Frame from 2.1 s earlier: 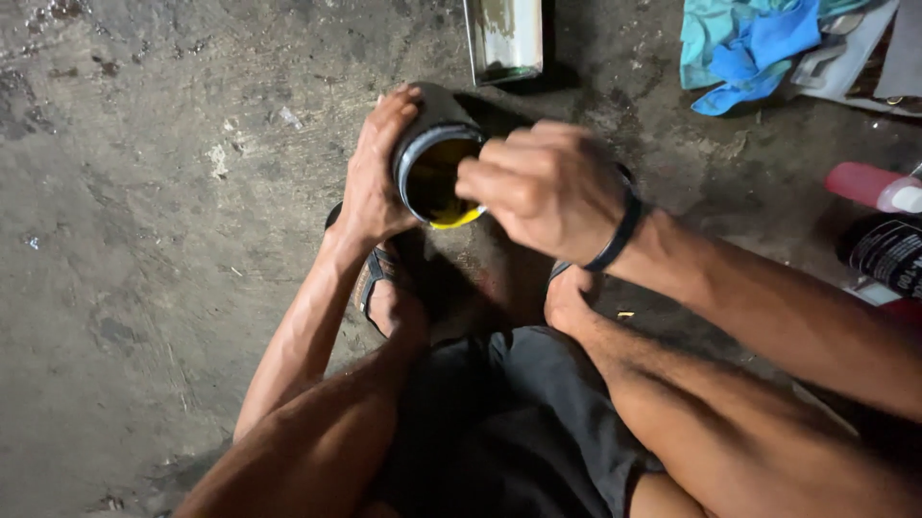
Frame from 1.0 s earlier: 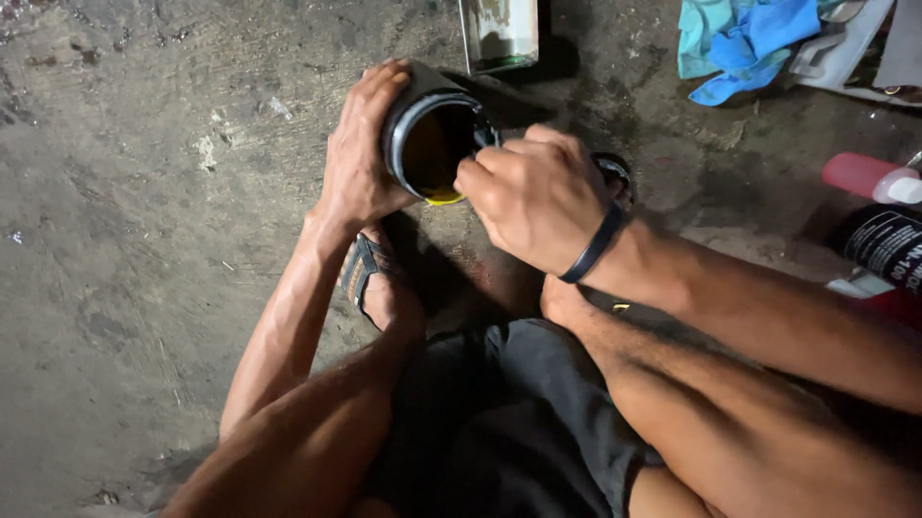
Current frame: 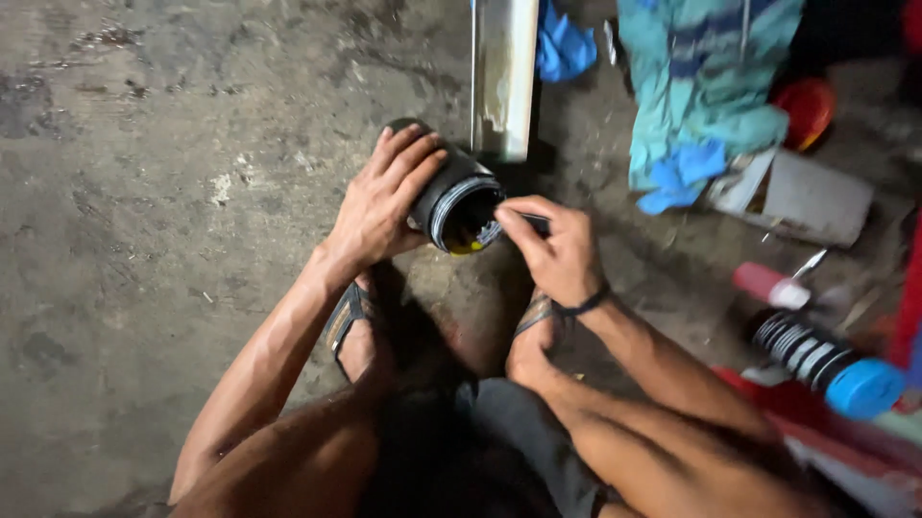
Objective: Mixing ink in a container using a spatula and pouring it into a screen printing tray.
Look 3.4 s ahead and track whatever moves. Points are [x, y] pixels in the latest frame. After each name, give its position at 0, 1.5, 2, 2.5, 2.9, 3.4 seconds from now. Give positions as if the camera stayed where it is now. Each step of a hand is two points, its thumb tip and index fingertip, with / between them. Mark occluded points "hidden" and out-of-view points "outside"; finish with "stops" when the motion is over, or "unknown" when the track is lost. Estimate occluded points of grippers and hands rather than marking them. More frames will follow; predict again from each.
black ink jar: [448, 193] [403, 105] [402, 110] [401, 111] [404, 116] [405, 136]
long black spatula: [521, 222] [639, 114] [624, 125] [588, 150] [590, 157] [501, 192]
left hand: [455, 228]/[444, 152] [426, 168]/[354, 59] [425, 169]/[353, 60] [423, 171]/[349, 63] [426, 175]/[353, 69] [434, 189]/[363, 81]
right hand: [507, 213]/[499, 212] [767, 182]/[750, 142] [742, 189]/[739, 155] [704, 218]/[711, 189] [699, 225]/[702, 191] [554, 227]/[555, 205]

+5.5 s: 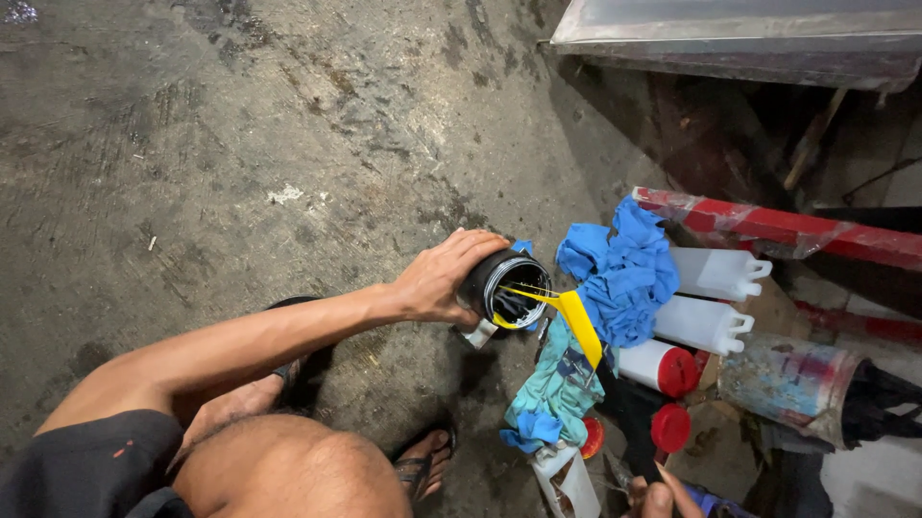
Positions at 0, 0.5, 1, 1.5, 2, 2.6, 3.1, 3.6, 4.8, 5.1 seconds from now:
black ink jar: [501, 285] [501, 286] [499, 292] [493, 319] [458, 332] [453, 328] [452, 323] [449, 322] [456, 311] [467, 306]
long black spatula: hidden hidden [598, 397] [512, 344] [507, 359] [493, 355] [482, 352] [482, 353] [477, 358] [508, 374]
left hand: [475, 316]/[508, 244] [474, 317]/[507, 245] [475, 327]/[503, 251] [472, 354]/[513, 291] [439, 364]/[478, 306] [435, 354]/[472, 301] [429, 351]/[472, 294] [427, 349]/[472, 297] [432, 336]/[479, 288] [447, 336]/[479, 271]

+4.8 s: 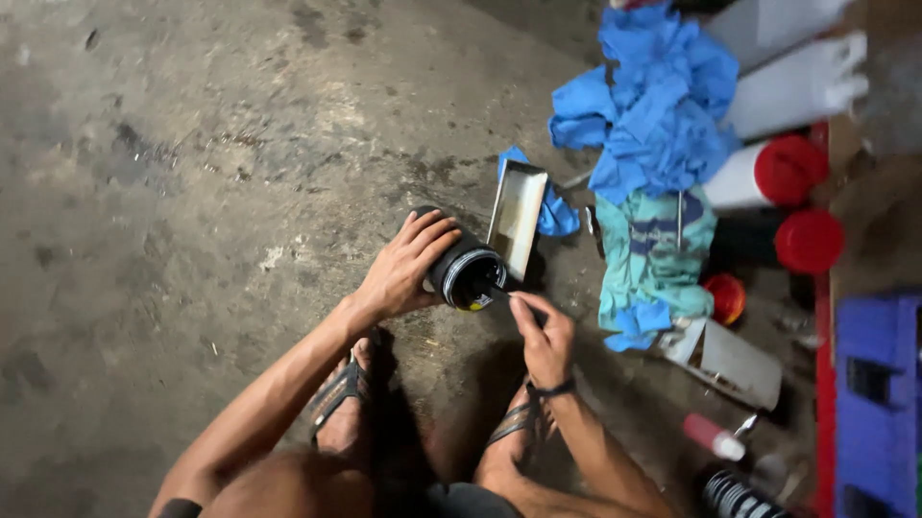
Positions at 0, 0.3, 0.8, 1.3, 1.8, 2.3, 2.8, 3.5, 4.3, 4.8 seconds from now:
black ink jar: [457, 265] [458, 255] [457, 238] stops
long black spatula: [504, 295] [521, 299] [537, 291] [544, 292] [545, 292] [546, 293] [547, 293] [537, 296] stops
left hand: [454, 298]/[459, 233] [460, 292]/[445, 218] [453, 282]/[434, 202] stops
right hand: [518, 300]/[514, 293] [554, 317]/[551, 307] [593, 330]/[595, 319] [604, 334]/[609, 324] [603, 336]/[612, 322] [604, 337]/[611, 325] [604, 337]/[615, 324] [593, 336]/[597, 325] stops

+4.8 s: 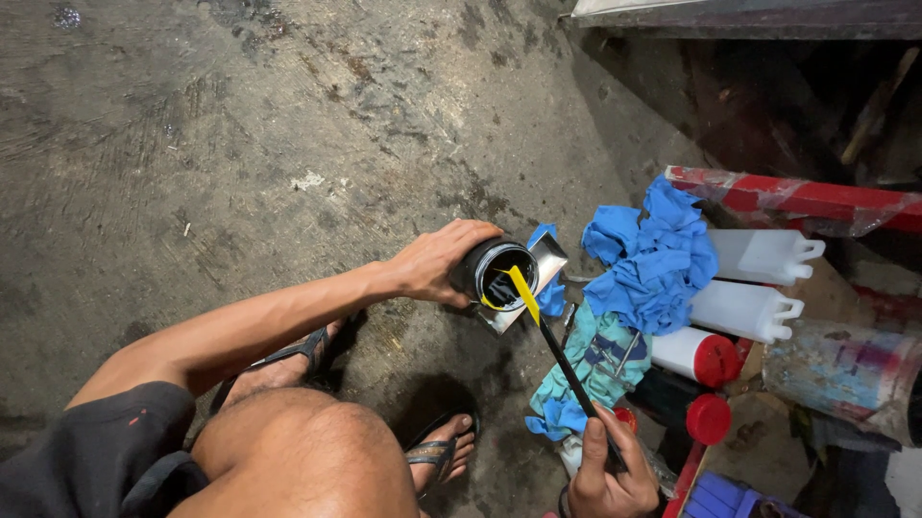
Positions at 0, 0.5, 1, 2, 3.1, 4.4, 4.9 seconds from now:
long black spatula: [562, 358] [562, 358] [563, 359] [521, 349] [551, 361] [506, 358] [523, 380]
right hand: [598, 416]/[599, 409] [599, 416]/[598, 410] [601, 419]/[601, 411] [529, 378]/[532, 365] [583, 419]/[584, 401] [526, 396]/[523, 383] [555, 435]/[552, 423]

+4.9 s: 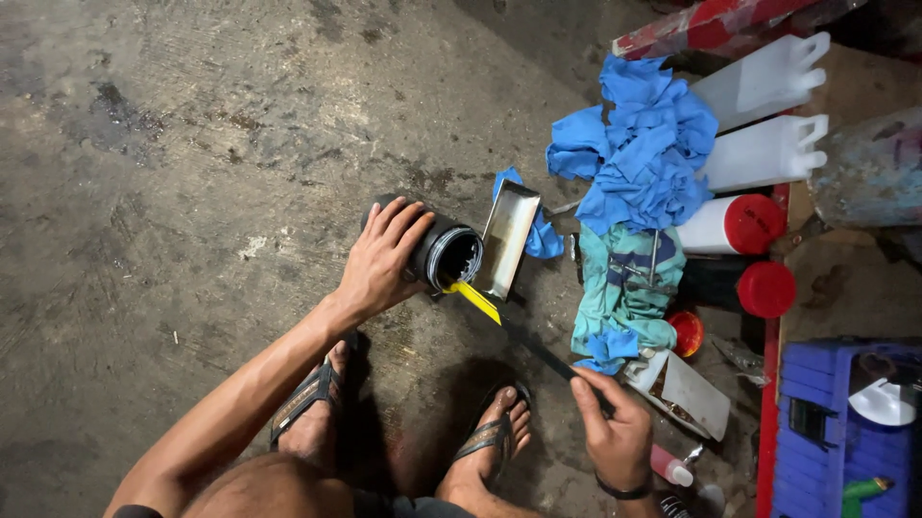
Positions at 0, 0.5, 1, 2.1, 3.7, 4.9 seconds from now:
black ink jar: [429, 246] [430, 239] [420, 238] [377, 248] [416, 290] [416, 290]
long black spatula: [527, 341] [487, 328] [501, 343] [594, 336] [554, 309] [600, 333]
small blue rag: [608, 350] [608, 350] [608, 350] [608, 350] [608, 350] [589, 346]
left hand: [438, 282]/[430, 216] [420, 262]/[435, 227] [416, 259]/[421, 217] [443, 327]/[447, 302] [496, 357]/[481, 275] [564, 359]/[564, 386]
right hand: [577, 383]/[575, 370] [512, 346]/[517, 369] [539, 379]/[536, 392] [635, 393]/[626, 406] [509, 346]/[517, 341] [603, 365]/[589, 360]

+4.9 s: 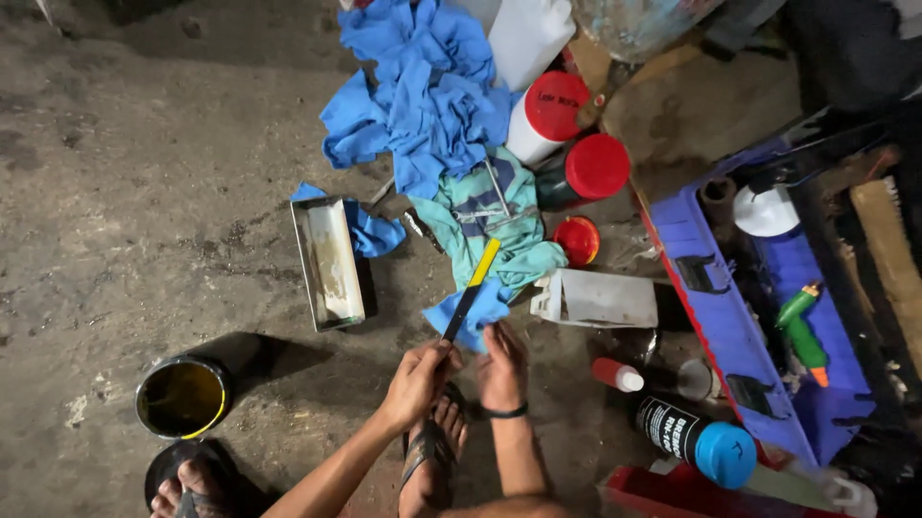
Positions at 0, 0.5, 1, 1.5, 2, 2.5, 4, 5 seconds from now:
long black spatula: [468, 298] [477, 286] [483, 291] [489, 295] [486, 292] [478, 283] [479, 290] [470, 313]
small blue rag: [470, 314] [460, 318] [465, 324] [469, 320] [459, 316] [456, 310] [473, 300] [513, 272]
left hand: [444, 343]/[456, 369] [449, 339]/[440, 370] [453, 345]/[436, 383] [461, 341]/[445, 378] [454, 333]/[436, 376] [453, 340]/[439, 380] [454, 332]/[449, 361] [427, 360]/[418, 356]
right hand: [493, 325]/[481, 326] [466, 319]/[462, 316] [478, 326]/[458, 325] [486, 327]/[471, 321] [478, 327]/[469, 348] [467, 308]/[460, 311] [478, 308]/[487, 315] [511, 284]/[532, 289]

